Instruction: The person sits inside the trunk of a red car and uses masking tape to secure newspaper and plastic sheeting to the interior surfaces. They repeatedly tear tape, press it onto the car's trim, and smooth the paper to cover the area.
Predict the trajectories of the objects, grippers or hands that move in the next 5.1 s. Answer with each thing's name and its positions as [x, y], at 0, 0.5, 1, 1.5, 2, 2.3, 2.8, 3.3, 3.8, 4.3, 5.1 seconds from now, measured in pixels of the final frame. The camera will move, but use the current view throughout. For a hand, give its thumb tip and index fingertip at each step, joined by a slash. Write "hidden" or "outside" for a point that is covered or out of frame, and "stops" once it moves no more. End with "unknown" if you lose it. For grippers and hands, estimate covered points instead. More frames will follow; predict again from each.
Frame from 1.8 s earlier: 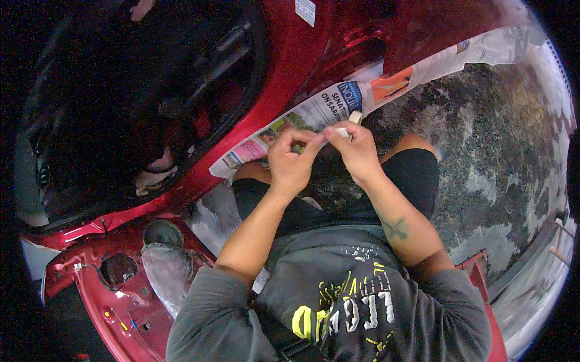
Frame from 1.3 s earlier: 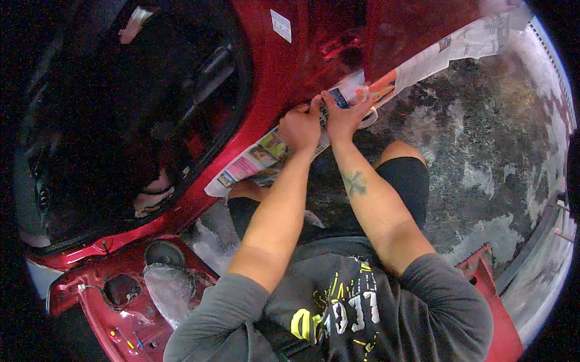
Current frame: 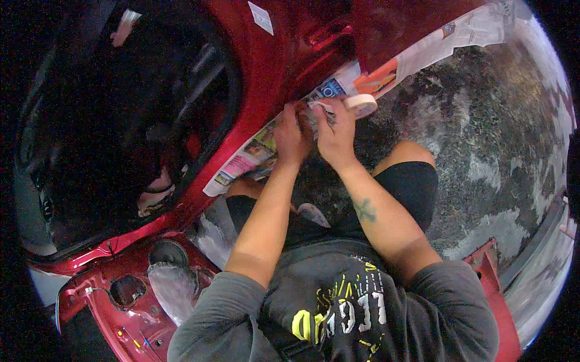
masking tape roll: [361, 106] [358, 93] [353, 91] [365, 90] [367, 87] [365, 110] [351, 131] [358, 131] [343, 146] [379, 142] [377, 115]
left hand: [305, 113]/[299, 103] [307, 114]/[300, 102] [304, 115]/[300, 103] [313, 107]/[299, 112] [298, 107]/[291, 123] [302, 120]/[299, 131] [344, 151]/[338, 121] [348, 150]/[341, 136] [334, 136]/[329, 125] [327, 131]/[317, 131] [336, 96]/[330, 92]
right hand: [319, 109]/[322, 101] [317, 105]/[318, 98] [312, 98]/[315, 95] [310, 96]/[337, 93] [323, 85]/[338, 91] [350, 104]/[374, 90] [348, 154]/[376, 108] [354, 153]/[377, 106] [345, 161]/[349, 123] [373, 133]/[374, 115] [347, 104]/[347, 103]

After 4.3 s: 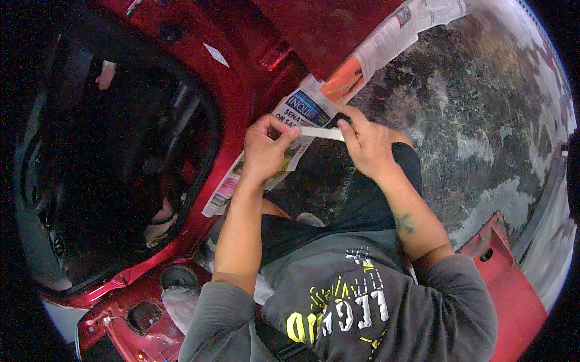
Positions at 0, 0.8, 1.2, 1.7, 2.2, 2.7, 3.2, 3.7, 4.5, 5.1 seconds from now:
masking tape roll: [349, 133] [349, 111] [341, 93] [338, 94] [337, 112] [324, 110] [306, 149] [293, 157] [309, 172] hidden
left hand: [300, 132]/[291, 134] [306, 101]/[299, 98] [295, 78]/[292, 82] [296, 78]/[289, 82] [295, 85]/[288, 87] [304, 107]/[311, 83] [277, 171]/[273, 168] [295, 177]/[279, 157] [292, 173]/[294, 175] [263, 173]/[259, 176]
right hand: [342, 126]/[339, 109] [319, 106]/[319, 105] [310, 85]/[316, 85] [305, 83]/[312, 86] [310, 97]/[314, 102] [307, 90]/[304, 93] [306, 161]/[314, 112] [304, 175]/[293, 129] [300, 155]/[291, 140] [340, 92]/[342, 88]

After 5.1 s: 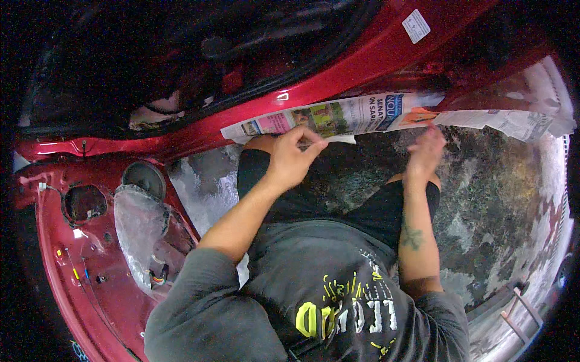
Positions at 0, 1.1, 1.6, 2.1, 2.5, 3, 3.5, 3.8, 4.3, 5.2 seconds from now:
masking tape roll: hidden [372, 113] [380, 113] [351, 150] [328, 152] [336, 160] [334, 159] [329, 167] [407, 139] [294, 113]
strip of masking tape: [340, 139] [318, 103] [313, 99] stops
strip of masking tape: hidden hidden hidden hidden hidden hidden hidden hidden [309, 153] [241, 112]
left hand: [324, 142]/[316, 142] [313, 102]/[304, 107] [303, 90]/[286, 96] [318, 130]/[309, 129] [322, 170]/[315, 142] [328, 175]/[323, 156] [322, 161]/[320, 156] [324, 169]/[315, 166] [295, 150]/[289, 152] [242, 112]/[235, 119]
right hand: [426, 129]/[425, 126] [333, 105]/[341, 107] [333, 107]/[351, 117] [343, 149]/[364, 121] [326, 173]/[352, 130] [331, 179]/[351, 138] [335, 177]/[339, 147] [334, 181]/[338, 155] [412, 127]/[425, 122] [277, 132]/[268, 111]

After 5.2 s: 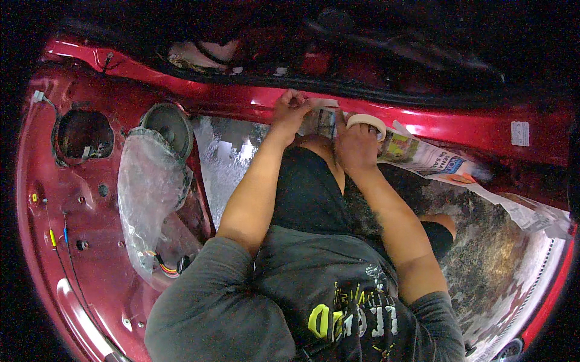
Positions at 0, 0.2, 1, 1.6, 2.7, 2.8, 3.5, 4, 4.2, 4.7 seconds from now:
masking tape roll: [366, 127] [366, 123] [364, 124] [363, 124] [398, 165] [383, 176] [372, 191] [376, 193] [371, 193] [352, 144]
left hand: [318, 102]/[306, 104] [323, 106]/[311, 106] [328, 99]/[309, 97] [328, 104]/[310, 99] [284, 111]/[273, 97] [283, 112]/[272, 100] [365, 201]/[374, 183] [367, 192]/[368, 185] [368, 188]/[367, 183] [334, 164]/[328, 167]
right hand: [341, 137]/[341, 112] [341, 137]/[340, 112] [344, 137]/[340, 121] [343, 136]/[339, 111] [366, 171]/[373, 143] [369, 177]/[382, 148] [366, 203]/[391, 161] [365, 206]/[387, 165] [367, 201]/[388, 162] [431, 162]/[434, 153]

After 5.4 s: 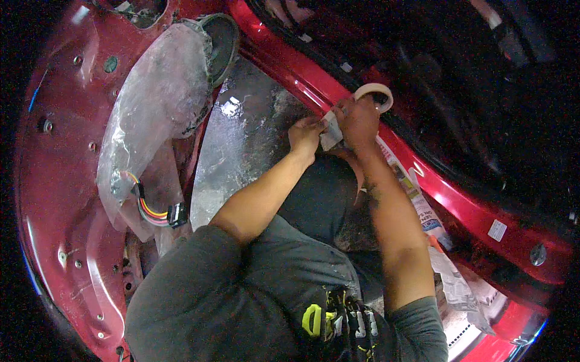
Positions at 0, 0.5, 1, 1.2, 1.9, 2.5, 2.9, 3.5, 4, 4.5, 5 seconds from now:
masking tape roll: [373, 98] [372, 104] [388, 100] [431, 141] [374, 220] [414, 320] hidden hidden hidden hidden hidden
strip of masking tape: [327, 120] [329, 121] [334, 116] [334, 111] [334, 111] hidden hidden hidden hidden hidden hidden
left hand: [325, 121]/[321, 118] [328, 121]/[323, 121] [321, 122]/[309, 112] [318, 123]/[309, 125] [324, 101]/[311, 106] [292, 157]/[270, 147] [375, 113]/[351, 116] [394, 243]/[387, 242] unknown
right hand: [336, 109]/[343, 105] [336, 113]/[341, 106] [351, 100]/[363, 89] [385, 133]/[394, 123] [351, 215]/[356, 211] [399, 323]/[392, 309] unknown

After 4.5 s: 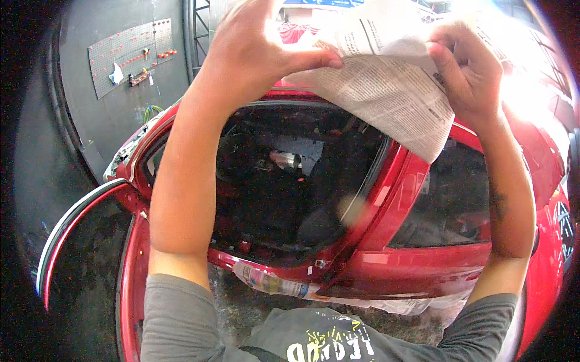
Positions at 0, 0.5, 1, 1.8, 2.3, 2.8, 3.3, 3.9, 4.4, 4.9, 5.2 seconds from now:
masking tape roll: hidden hidden hidden hidden hidden hidden hidden [381, 234] [294, 310] [272, 288] [262, 278]
newspaper sheet with Inquirer masthead: [381, 77] [259, 192] [211, 241] [168, 273] [179, 287] [225, 273] [233, 274] [268, 327] [253, 331] [240, 292] [228, 274]
newspaper sheet with photos: hidden [358, 250] [299, 238] [297, 184] [414, 74] [457, 75] [438, 66] hidden hidden hidden hidden
left hand: [322, 54]/[294, 1] [187, 70]/[189, 77] [152, 214]/[154, 208] [136, 289]/[138, 290] [153, 333]/[146, 328] [161, 317]/[172, 312] [179, 315]/[178, 310] [287, 326]/[280, 318] [232, 327]/[232, 325] [225, 281]/[228, 281] [210, 263]/[208, 259]
right hand: [439, 36]/[440, 33] [396, 195]/[386, 188] [320, 216]/[319, 203] [311, 77]/[315, 73] [488, 58]/[489, 63] [515, 42]/[518, 43] [446, 60]/[440, 50] [369, 321]/[330, 276] [282, 330]/[277, 325] [256, 300]/[257, 298] [250, 284]/[251, 282]

